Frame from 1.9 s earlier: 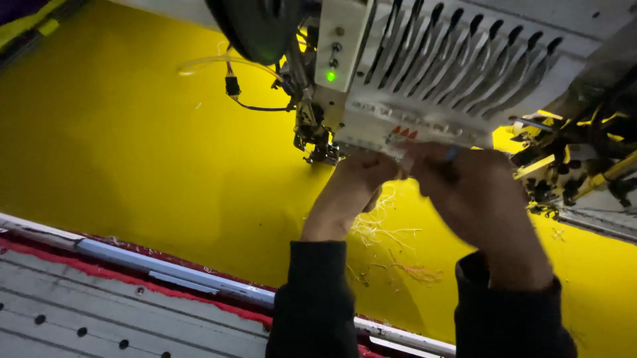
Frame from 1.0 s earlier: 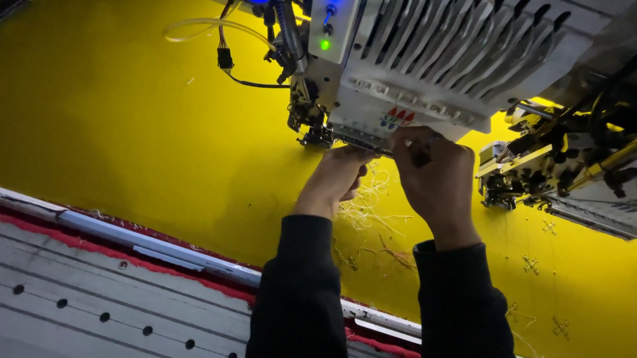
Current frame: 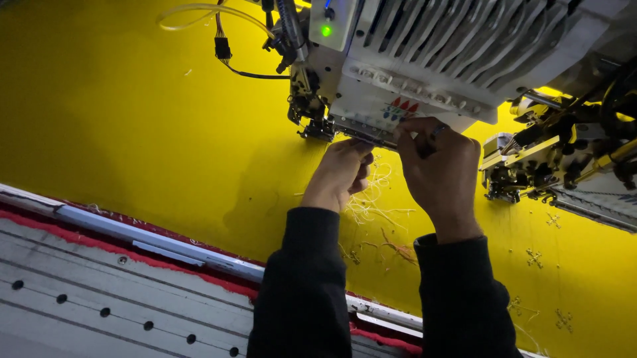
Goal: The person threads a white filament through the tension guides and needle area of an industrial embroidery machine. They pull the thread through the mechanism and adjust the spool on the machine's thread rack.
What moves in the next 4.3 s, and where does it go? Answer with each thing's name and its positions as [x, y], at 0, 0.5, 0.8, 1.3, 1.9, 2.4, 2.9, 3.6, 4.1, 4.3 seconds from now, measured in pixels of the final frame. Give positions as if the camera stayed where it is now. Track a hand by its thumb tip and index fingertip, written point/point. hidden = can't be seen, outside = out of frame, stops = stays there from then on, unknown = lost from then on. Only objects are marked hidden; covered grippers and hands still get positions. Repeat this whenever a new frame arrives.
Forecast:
thin white thread: [382, 145] [383, 144] [383, 144] [380, 147] [361, 157] [369, 158] [371, 150] stops
left hand: [371, 143]/[378, 147] [371, 145]/[378, 149] [371, 146]/[378, 150] [370, 145]/[377, 149] [363, 158]/[360, 165] [350, 145]/[351, 153] [361, 138]/[365, 141] [364, 143]/[363, 142] stops
right hand: [406, 135]/[404, 130] [406, 132]/[404, 129] [408, 132]/[406, 127] [401, 137]/[396, 137] [370, 174]/[364, 156] [369, 160]/[370, 157] [372, 153]/[372, 155] stops

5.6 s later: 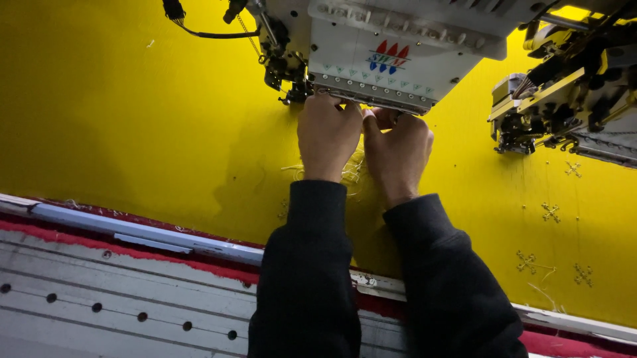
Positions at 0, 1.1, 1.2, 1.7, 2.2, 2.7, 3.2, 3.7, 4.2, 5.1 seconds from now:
thin white thread: [363, 109] [364, 110] [364, 109] [363, 115] [361, 122] [360, 112] [363, 113] [367, 117] [342, 137] [341, 134]
left hand: [355, 102]/[352, 101] [360, 116]/[366, 110] [364, 117]/[370, 111] [359, 112]/[358, 108] [351, 118]/[349, 116] [356, 113]/[358, 103] [357, 113]/[359, 103] [359, 112]/[353, 109] [365, 190]/[366, 192] [361, 169]/[391, 172]
right hand: [368, 116]/[369, 115] [366, 112]/[369, 108] [368, 113]/[372, 111] [370, 124]/[372, 108] [369, 127]/[368, 113] [368, 125]/[363, 108] [371, 128]/[366, 116] [366, 125]/[362, 115] [365, 123]/[358, 136] [386, 130]/[365, 123]

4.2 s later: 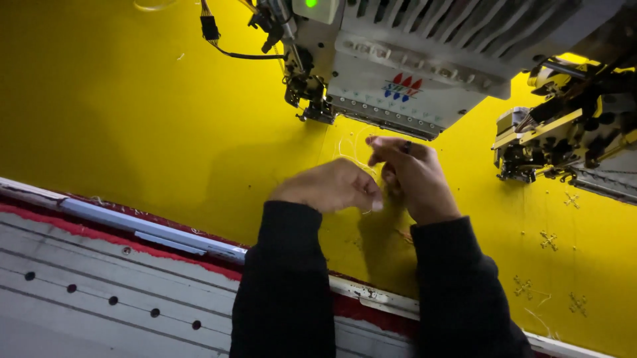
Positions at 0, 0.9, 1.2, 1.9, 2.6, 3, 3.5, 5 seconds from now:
thin white thread: [356, 154] [356, 152] [377, 145] [384, 149] [327, 126] [339, 118] [370, 113] [414, 81]
left hand: [376, 206]/[376, 208] [374, 186]/[401, 191] [370, 169]/[396, 172] [386, 172]/[396, 178] [322, 132]/[323, 136] [337, 122]/[340, 132] [350, 121]/[351, 131] [399, 99]/[376, 118]
right hand: [378, 142]/[371, 154] [399, 151]/[380, 143] [415, 132]/[398, 129] [391, 131]/[383, 133] [322, 234]/[327, 178] [361, 175]/[365, 156] [401, 97]/[403, 91] [441, 79]/[435, 63]

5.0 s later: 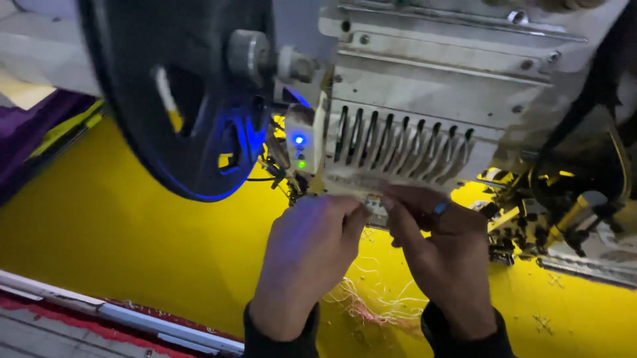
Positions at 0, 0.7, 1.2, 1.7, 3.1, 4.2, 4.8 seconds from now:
thin white thread: [374, 202] [358, 205] [366, 216] [371, 206] [371, 201] stops
left hand: [365, 214]/[352, 227] [352, 197]/[335, 223] [363, 214]/[348, 226] [360, 201]/[360, 212] [359, 203]/[355, 213] [356, 203]/[353, 207] [358, 202]/[358, 207]
right hand: [390, 202]/[386, 190] [361, 223]/[351, 223] [366, 222]/[361, 215] [382, 209]/[381, 211] [388, 199]/[392, 207] [387, 197]/[392, 207] [386, 194]/[392, 206]

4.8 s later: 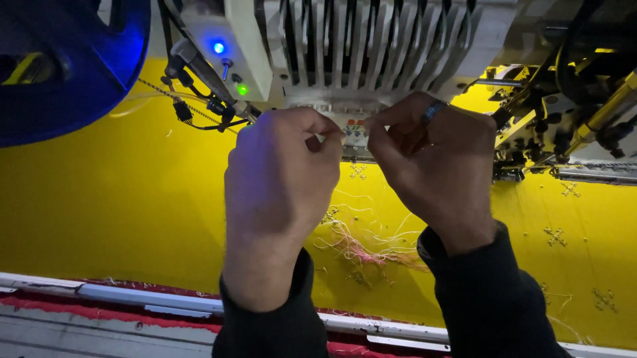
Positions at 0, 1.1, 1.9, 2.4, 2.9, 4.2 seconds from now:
thin white thread: [355, 129] [352, 127] [355, 118] [348, 116] [331, 125] [317, 177]
left hand: [337, 136]/[339, 142] [341, 133]/[340, 124] [349, 117]/[352, 114] [341, 121]/[339, 122] [319, 146]/[324, 151] [303, 73]/[297, 152]
right hand: [370, 119]/[380, 134] [368, 121]/[377, 141] [364, 120]/[368, 138] [382, 142]/[364, 111] [366, 155]/[345, 119] [367, 171]/[369, 173]

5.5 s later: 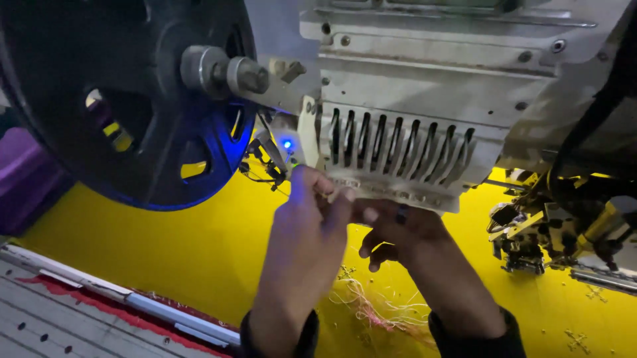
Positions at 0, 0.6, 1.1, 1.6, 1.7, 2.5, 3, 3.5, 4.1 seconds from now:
thin white thread: [348, 197] [360, 207] [378, 206] [380, 207] [381, 206] [368, 237] [346, 232] [364, 207] [373, 209]
left hand: [348, 193]/[330, 196] [365, 220]/[353, 211] [382, 222]/[376, 234] [367, 233]/[373, 243] [372, 225]/[378, 240] [378, 210]/[345, 228] [343, 229]/[339, 269] [351, 200]/[352, 222] [366, 206]/[366, 217]
right hand: [365, 220]/[345, 210] [378, 196]/[365, 196] [386, 207]/[371, 200] [386, 211]/[380, 215] [388, 216]/[383, 217] [356, 251]/[373, 277] [352, 240]/[337, 220] [378, 210]/[379, 208] [378, 211]/[378, 212]

